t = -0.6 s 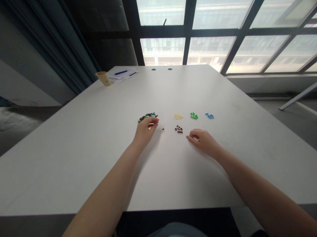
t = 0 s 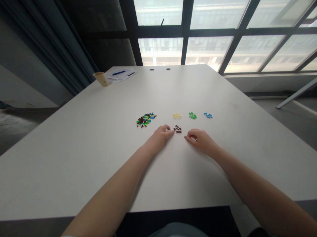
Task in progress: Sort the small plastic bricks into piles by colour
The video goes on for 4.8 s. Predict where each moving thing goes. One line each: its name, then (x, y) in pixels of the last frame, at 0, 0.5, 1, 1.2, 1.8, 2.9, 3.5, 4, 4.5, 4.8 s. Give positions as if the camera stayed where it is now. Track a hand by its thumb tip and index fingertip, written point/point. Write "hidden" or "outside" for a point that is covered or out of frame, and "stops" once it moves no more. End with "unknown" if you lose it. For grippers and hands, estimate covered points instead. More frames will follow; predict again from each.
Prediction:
small brown brick: (142, 127) (155, 132) (177, 141) (176, 141) (179, 141) (182, 131) stops
left hand: (168, 136)/(177, 134) (153, 123)/(153, 117) (176, 144)/(168, 142) (175, 144)/(167, 141) (179, 143)/(173, 139) (139, 124)/(143, 122) (148, 124)/(148, 125) (170, 126)/(172, 129) (178, 137)/(179, 140) (174, 129)/(173, 132)
right hand: (187, 137)/(191, 142) (187, 138)/(192, 142) (186, 137)/(191, 142) (187, 137)/(190, 142) (185, 142)/(180, 136) (191, 127)/(188, 129) (191, 128)/(190, 132) (191, 128)/(190, 133) (191, 128)/(190, 132) (191, 127)/(187, 128)

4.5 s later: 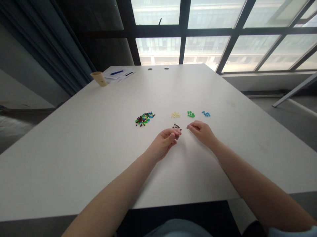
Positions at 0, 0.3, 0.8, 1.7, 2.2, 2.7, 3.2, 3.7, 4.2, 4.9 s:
small brown brick: (171, 128) (171, 128) (175, 134) (173, 131) (174, 131) (174, 131) hidden hidden hidden hidden
small yellow brick: hidden hidden hidden hidden hidden hidden hidden (170, 134) (171, 134) (186, 126)
left hand: (176, 134)/(177, 138) (172, 127)/(171, 130) (178, 133)/(174, 138) (140, 124)/(143, 122) (144, 125)/(146, 126) (144, 123)/(146, 123) (169, 131)/(169, 129) (171, 134)/(162, 129) (172, 134)/(163, 129) (168, 131)/(165, 126)
right hand: (189, 126)/(188, 130) (189, 125)/(185, 126) (176, 136)/(172, 135) (174, 130)/(172, 130) (185, 122)/(183, 121) (177, 130)/(174, 130) (175, 132)/(173, 132) (176, 132)/(173, 131) (175, 135)/(171, 133) (188, 125)/(186, 127)

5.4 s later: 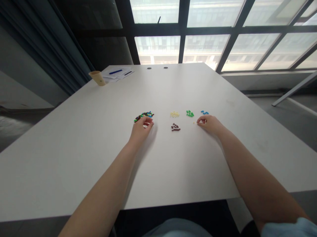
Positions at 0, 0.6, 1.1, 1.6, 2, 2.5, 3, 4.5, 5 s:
left hand: (153, 123)/(152, 121) (148, 122)/(148, 123) (146, 128)/(148, 127) (153, 125)/(153, 126) (171, 134)/(170, 135) (173, 137)/(173, 138) (173, 131)/(173, 136) (142, 124)/(142, 124) (153, 122)/(151, 123)
right hand: (199, 123)/(197, 123) (196, 122)/(195, 124) (198, 118)/(196, 121) (186, 125)/(187, 129) (182, 127)/(183, 131) (180, 129)/(177, 129) (173, 132)/(171, 134) (191, 124)/(192, 127) (193, 123)/(193, 126)

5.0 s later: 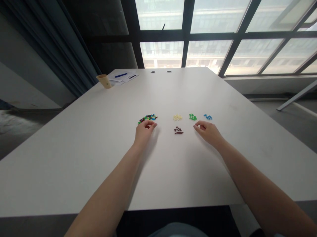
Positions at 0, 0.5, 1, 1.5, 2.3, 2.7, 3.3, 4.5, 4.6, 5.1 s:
small green brick: hidden (174, 131) (175, 132) (178, 137) (180, 131) (196, 114) (195, 115) (195, 115) (195, 115) hidden
left hand: (156, 124)/(155, 126) (172, 131)/(173, 132) (173, 128)/(175, 130) (175, 132)/(179, 133) (177, 132)/(178, 133) (170, 128)/(170, 131) (152, 121)/(154, 121) (150, 124)/(151, 123) (151, 123)/(152, 122) (170, 125)/(172, 126)
right hand: (195, 126)/(196, 129) (193, 128)/(193, 130) (193, 128)/(193, 131) (192, 129)/(193, 131) (184, 132)/(182, 131) (198, 114)/(197, 115) (200, 115)/(198, 115) (196, 130)/(198, 134) stops

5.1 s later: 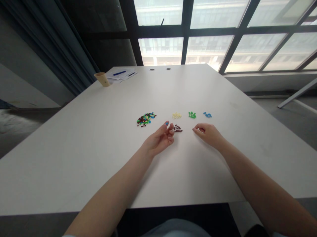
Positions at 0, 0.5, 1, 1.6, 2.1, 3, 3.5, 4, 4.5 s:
small blue brick: (167, 125) (177, 132) (184, 139) (212, 114) stops
small blue brick: hidden hidden hidden hidden hidden (149, 123) (152, 122) (179, 140) (177, 136)
left hand: (168, 123)/(170, 124) (178, 132)/(179, 133) (184, 139)/(184, 141) (180, 136)/(180, 136) (180, 138)/(178, 137) (149, 123)/(151, 121) (156, 122)/(157, 120) (180, 140)/(175, 141) (178, 139)/(174, 137)
right hand: (194, 129)/(196, 133) (194, 129)/(195, 133) (187, 139)/(183, 139) (212, 114)/(211, 114) (214, 115)/(213, 115) (188, 137)/(185, 139) (175, 153)/(172, 156) (177, 152)/(174, 153) (177, 152)/(174, 153)

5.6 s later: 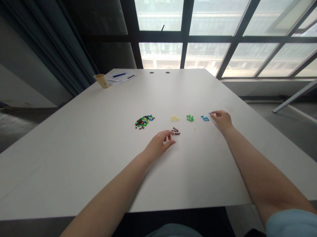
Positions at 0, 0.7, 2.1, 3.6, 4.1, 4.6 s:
small brown brick: hidden hidden hidden (176, 141) (177, 143) (179, 131)
left hand: (175, 141)/(175, 136) (165, 131)/(167, 129) (143, 124)/(141, 121) (176, 141)/(174, 133) (178, 143)/(176, 134) (150, 123)/(148, 121)
right hand: (211, 114)/(211, 114) (211, 117)/(207, 116) (192, 129)/(189, 130) (185, 138)/(181, 136) (179, 142)/(175, 143) (181, 131)/(179, 131)

